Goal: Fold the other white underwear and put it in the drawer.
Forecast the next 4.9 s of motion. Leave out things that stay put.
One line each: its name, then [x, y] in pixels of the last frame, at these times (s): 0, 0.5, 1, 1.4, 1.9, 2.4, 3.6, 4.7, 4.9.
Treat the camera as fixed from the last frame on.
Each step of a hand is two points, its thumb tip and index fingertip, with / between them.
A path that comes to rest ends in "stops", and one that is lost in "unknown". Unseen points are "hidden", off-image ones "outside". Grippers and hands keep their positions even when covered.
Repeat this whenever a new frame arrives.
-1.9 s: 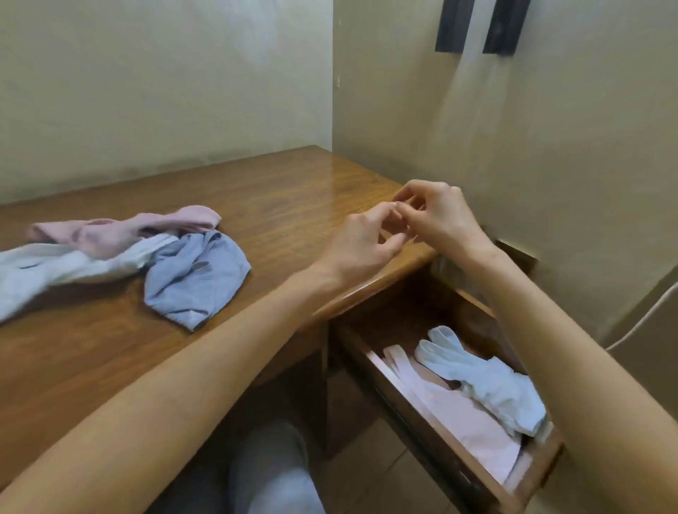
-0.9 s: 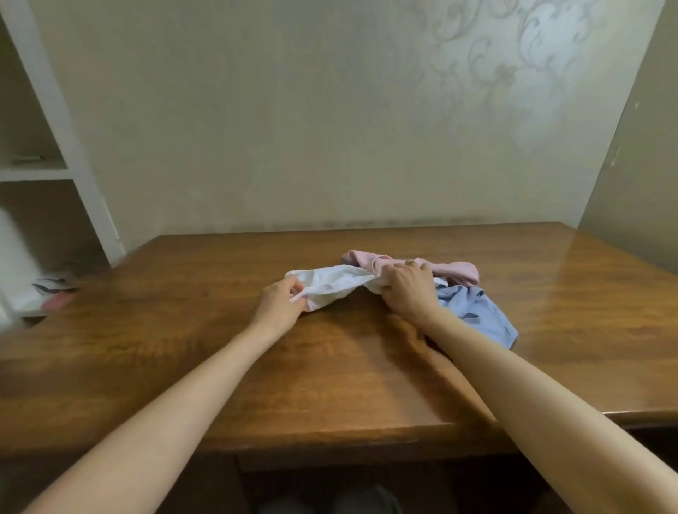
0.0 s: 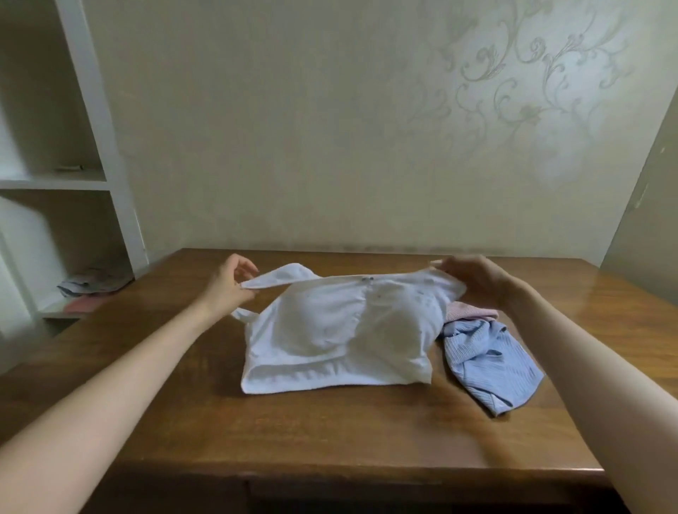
white bra top: [347, 330] [333, 312] [322, 291] [349, 360] [357, 359] [368, 338] [349, 315] [357, 265] [352, 282]
left hand: [252, 295]/[254, 275] [235, 237]/[241, 248] [203, 181]/[188, 202] [285, 287]/[274, 284] [295, 390]/[305, 326] [282, 338]/[287, 328] [253, 299]/[251, 296] [270, 228]/[259, 240] [269, 238]/[256, 254]
right hand: [438, 269]/[425, 273] [435, 260]/[430, 266] [436, 221]/[440, 208] [427, 273]/[412, 255] [421, 344]/[432, 343] [422, 295]/[420, 287] [459, 297]/[443, 284] [443, 228]/[444, 234] [438, 243]/[435, 250]

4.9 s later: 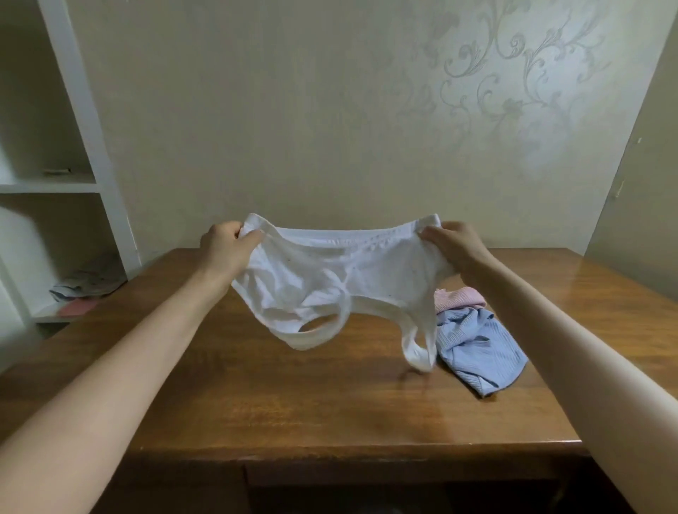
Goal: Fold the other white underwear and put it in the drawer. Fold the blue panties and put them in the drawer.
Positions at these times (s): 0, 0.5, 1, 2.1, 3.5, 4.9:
white bra top: [341, 273] [352, 287] [354, 269] outside outside hidden
left hand: [260, 233]/[247, 249] [269, 257]/[262, 245] [371, 203]/[366, 229] [606, 324]/[612, 320] outside [456, 346]/[437, 333]
right hand: [423, 234]/[421, 241] [425, 249]/[426, 254] [356, 227]/[353, 227] outside outside [500, 334]/[506, 333]

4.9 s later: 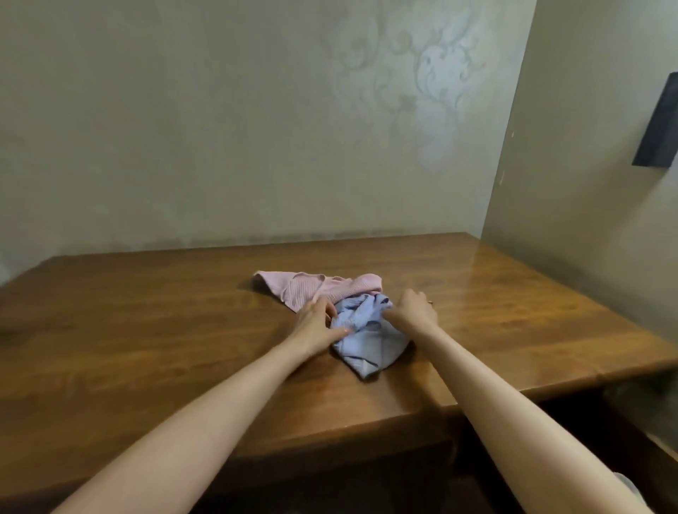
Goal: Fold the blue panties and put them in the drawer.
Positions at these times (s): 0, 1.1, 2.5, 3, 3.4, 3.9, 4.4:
blue ribbed panties: [369, 333] [278, 238] [261, 274] [224, 255] [220, 268] [204, 267] [231, 334]
left hand: [349, 330]/[333, 319] [207, 263]/[210, 254] [196, 244]/[203, 214] [226, 176]/[237, 198] [216, 193]/[229, 189] [112, 196]/[114, 206] [147, 300]/[140, 308]
right hand: [390, 313]/[398, 311] [326, 193]/[329, 197] [320, 209]/[329, 211] [263, 198]/[235, 189] [227, 198]/[241, 184] [291, 256]/[284, 252] [321, 284]/[315, 275]

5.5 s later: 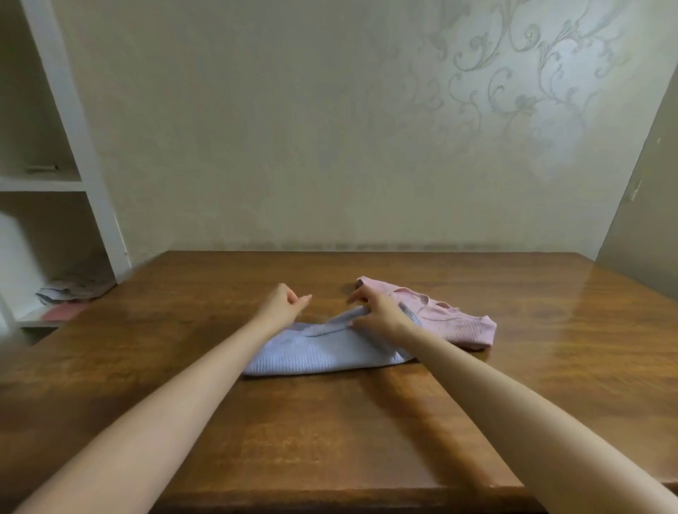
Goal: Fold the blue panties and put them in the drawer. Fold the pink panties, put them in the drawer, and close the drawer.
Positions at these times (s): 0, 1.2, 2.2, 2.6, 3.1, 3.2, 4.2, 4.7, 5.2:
blue ribbed panties: [331, 348] [369, 331] [360, 338] [346, 348] [574, 346] [662, 391] outside outside outside
left hand: [311, 296]/[298, 305] [333, 289]/[332, 277] [344, 331]/[361, 331] [333, 310]/[329, 316] [411, 326]/[413, 319] [451, 348]/[452, 333] outside outside [521, 349]/[503, 314]
right hand: [353, 322]/[350, 306] [379, 311]/[380, 311] [373, 302]/[379, 298] [332, 324]/[337, 326] [555, 311]/[538, 302] [640, 352]/[599, 338] outside outside outside

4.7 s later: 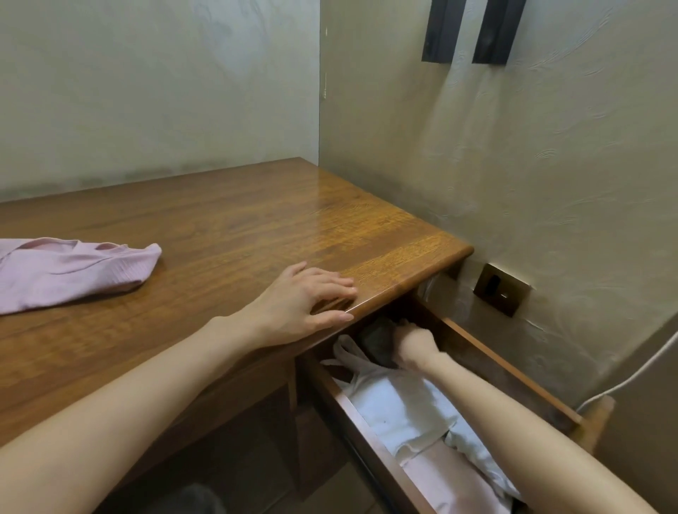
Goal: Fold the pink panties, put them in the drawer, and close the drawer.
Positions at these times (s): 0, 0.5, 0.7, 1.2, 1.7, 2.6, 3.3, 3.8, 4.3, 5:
blue ribbed panties: [377, 340] [384, 384] hidden hidden hidden hidden hidden hidden hidden hidden
pink ribbed panties: [69, 271] [69, 271] [69, 271] [41, 283] outside outside outside outside outside outside
left hand: [355, 317]/[362, 288] [178, 273]/[156, 239] [135, 300]/[112, 262] outside outside outside outside outside outside unknown
right hand: [394, 344]/[393, 327] [287, 273]/[291, 271] [156, 281]/[154, 263] [23, 284]/[70, 282] outside outside outside outside outside outside

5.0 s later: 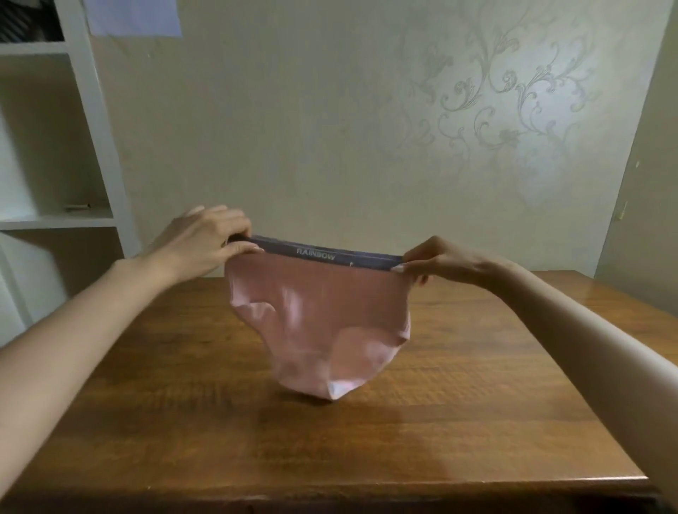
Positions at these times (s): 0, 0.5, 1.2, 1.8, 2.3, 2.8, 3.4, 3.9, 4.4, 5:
pink ribbed panties: [320, 313] [337, 301] [348, 383] [356, 375] [353, 375] [381, 380] [356, 381] [366, 340] [591, 379] outside
left hand: [259, 248]/[241, 245] [256, 236]/[257, 231] [354, 458]/[353, 422] [332, 329]/[333, 332] [294, 365]/[278, 368] [368, 355]/[365, 361] [325, 338]/[317, 342] [345, 295]/[348, 303] [553, 366]/[555, 352] outside
right hand: [393, 271]/[403, 283] [428, 241]/[441, 232] [374, 454]/[362, 422] [345, 336]/[351, 340] [330, 363]/[329, 340] [421, 353]/[434, 364] [343, 345]/[350, 346] [366, 315]/[378, 308] [592, 349]/[608, 344] outside

